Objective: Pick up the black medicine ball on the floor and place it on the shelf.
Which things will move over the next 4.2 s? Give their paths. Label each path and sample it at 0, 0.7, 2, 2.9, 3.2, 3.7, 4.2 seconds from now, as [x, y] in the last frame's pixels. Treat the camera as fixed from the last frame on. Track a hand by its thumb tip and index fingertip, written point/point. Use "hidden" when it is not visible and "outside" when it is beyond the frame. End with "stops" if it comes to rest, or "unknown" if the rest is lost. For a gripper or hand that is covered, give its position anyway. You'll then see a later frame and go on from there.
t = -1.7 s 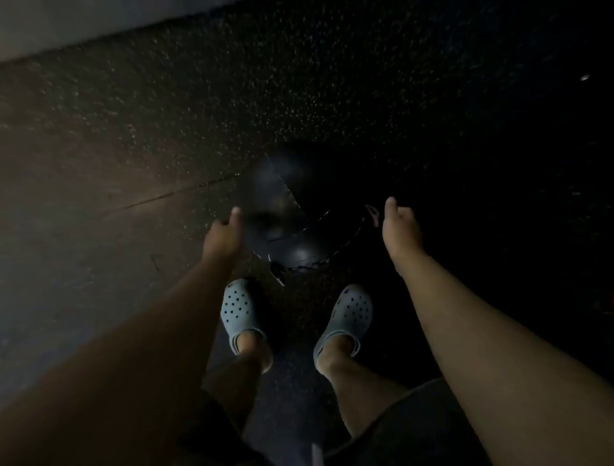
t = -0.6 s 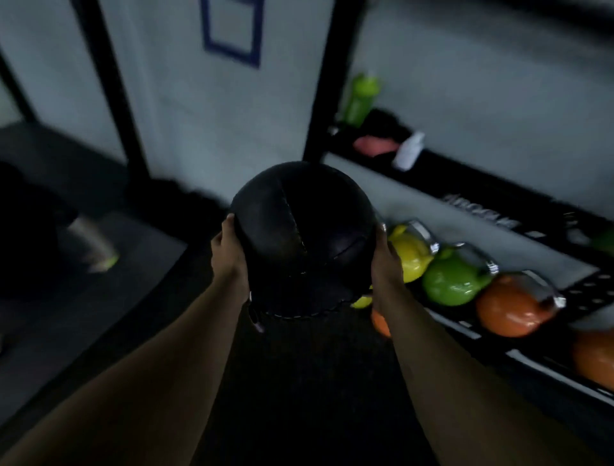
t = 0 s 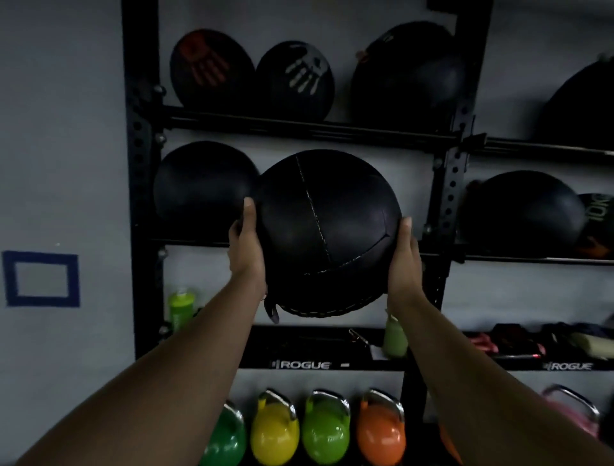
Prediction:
black 2KG medicine ball with purple tab: [327, 233] [319, 187] [317, 201] [333, 204] stops
black 4KG medicine ball with orange tab: [408, 79] [408, 79] [408, 79] [416, 87] [413, 86] [407, 86] [422, 76]
left hand: [255, 198]/[262, 211] [280, 158]/[272, 169] [316, 170]/[302, 158] [410, 56]/[385, 53] [416, 56]/[382, 48] [395, 59]/[367, 59] [394, 59]/[370, 59]
right hand: [408, 215]/[392, 222] [367, 178]/[358, 183] [346, 171]/[354, 166] [473, 60]/[476, 57] [462, 53]/[460, 59] [460, 57]/[453, 60] [485, 54]/[484, 50]

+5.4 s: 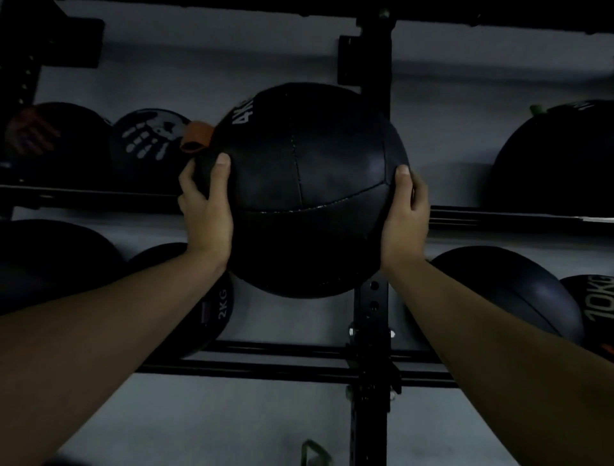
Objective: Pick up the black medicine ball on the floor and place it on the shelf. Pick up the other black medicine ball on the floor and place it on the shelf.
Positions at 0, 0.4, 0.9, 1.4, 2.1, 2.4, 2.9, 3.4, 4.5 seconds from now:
black 4KG medicine ball with orange tab: [303, 190] [301, 242] [297, 279] [295, 300] [294, 296] [293, 282] stops
left hand: [221, 161]/[195, 158] [228, 221]/[206, 210] [229, 263]/[210, 253] [266, 258]/[251, 246] [260, 276]/[240, 260] [246, 392]/[235, 364] outside outside unknown
right hand: [403, 172]/[401, 170] [387, 233]/[391, 225] [367, 265]/[372, 258] [329, 253]/[334, 243] [328, 275]/[345, 261] [322, 367]/[336, 341] outside unknown

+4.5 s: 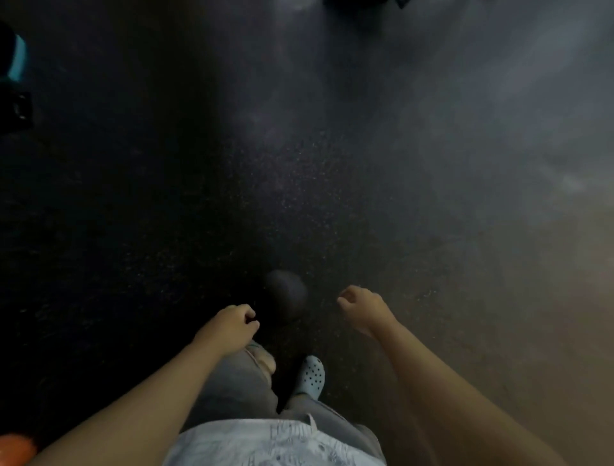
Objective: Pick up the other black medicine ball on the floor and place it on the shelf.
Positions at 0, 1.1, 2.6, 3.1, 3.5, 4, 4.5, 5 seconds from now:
left hand: [259, 320]/[256, 312] [260, 275]/[263, 289] unknown
right hand: [340, 296]/[340, 298] [298, 274]/[294, 287] unknown

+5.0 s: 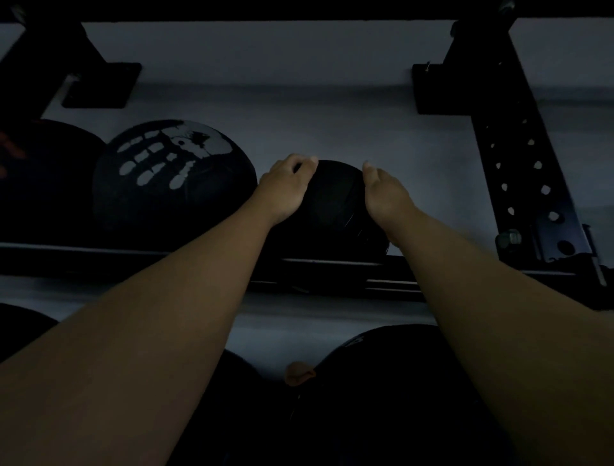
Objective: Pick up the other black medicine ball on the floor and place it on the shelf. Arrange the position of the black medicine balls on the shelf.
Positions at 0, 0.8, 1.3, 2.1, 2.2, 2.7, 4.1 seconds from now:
black 4KG medicine ball with orange tab: [408, 408] [408, 408] [408, 408] outside outside outside outside
left hand: [315, 157]/[316, 163] [298, 209]/[294, 179] [219, 325]/[235, 298] outside/[364, 382] outside/[368, 378] outside/[363, 384] [409, 407]/[348, 358]
right hand: [366, 170]/[358, 182] [356, 200]/[365, 181] [304, 301]/[316, 277] [475, 375]/[466, 331] [472, 362]/[463, 328] [483, 358]/[470, 342] [509, 396]/[486, 340]

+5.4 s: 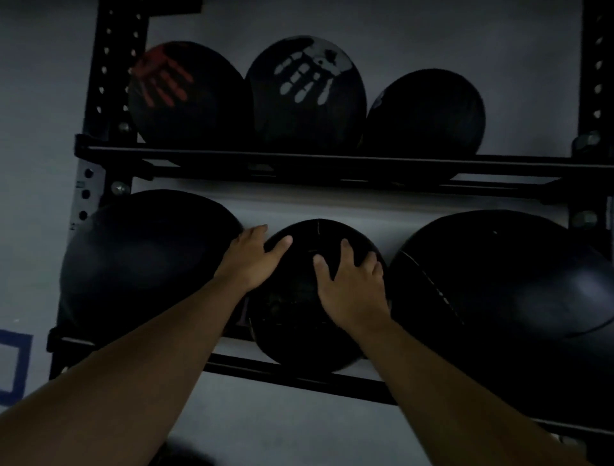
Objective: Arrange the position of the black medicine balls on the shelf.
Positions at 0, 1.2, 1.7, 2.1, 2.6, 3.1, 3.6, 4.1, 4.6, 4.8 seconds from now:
left hand: [291, 236]/[266, 225] [284, 220]/[273, 236] [313, 290]/[288, 240] [319, 235]/[296, 221] [321, 255]/[305, 227] [315, 248]/[305, 225] [318, 228]/[313, 220] [297, 238]/[297, 221] [104, 202]/[110, 190] [91, 213]/[111, 197]
right hand: [317, 256]/[344, 240] [337, 225]/[328, 218] [346, 259]/[344, 241] [342, 221]/[339, 227] [338, 253]/[349, 232] [348, 229]/[348, 227] [341, 234]/[346, 226] [340, 233]/[346, 232] [147, 204]/[182, 198] [138, 207]/[183, 195]

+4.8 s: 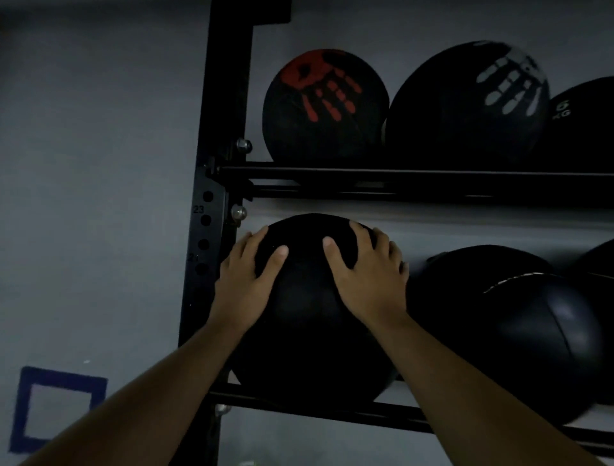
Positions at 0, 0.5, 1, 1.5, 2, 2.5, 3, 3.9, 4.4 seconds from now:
left hand: [283, 248]/[268, 225] [290, 242]/[276, 223] [478, 178]/[476, 176] outside outside [583, 57]/[564, 44] [487, 60]/[468, 44] [328, 79]/[321, 61] [306, 92]/[297, 64]
right hand: [329, 239]/[353, 221] [333, 240]/[353, 222] [540, 149]/[535, 180] outside outside outside/[596, 73] [518, 57]/[504, 43] [354, 77]/[355, 60] [322, 96]/[335, 62]

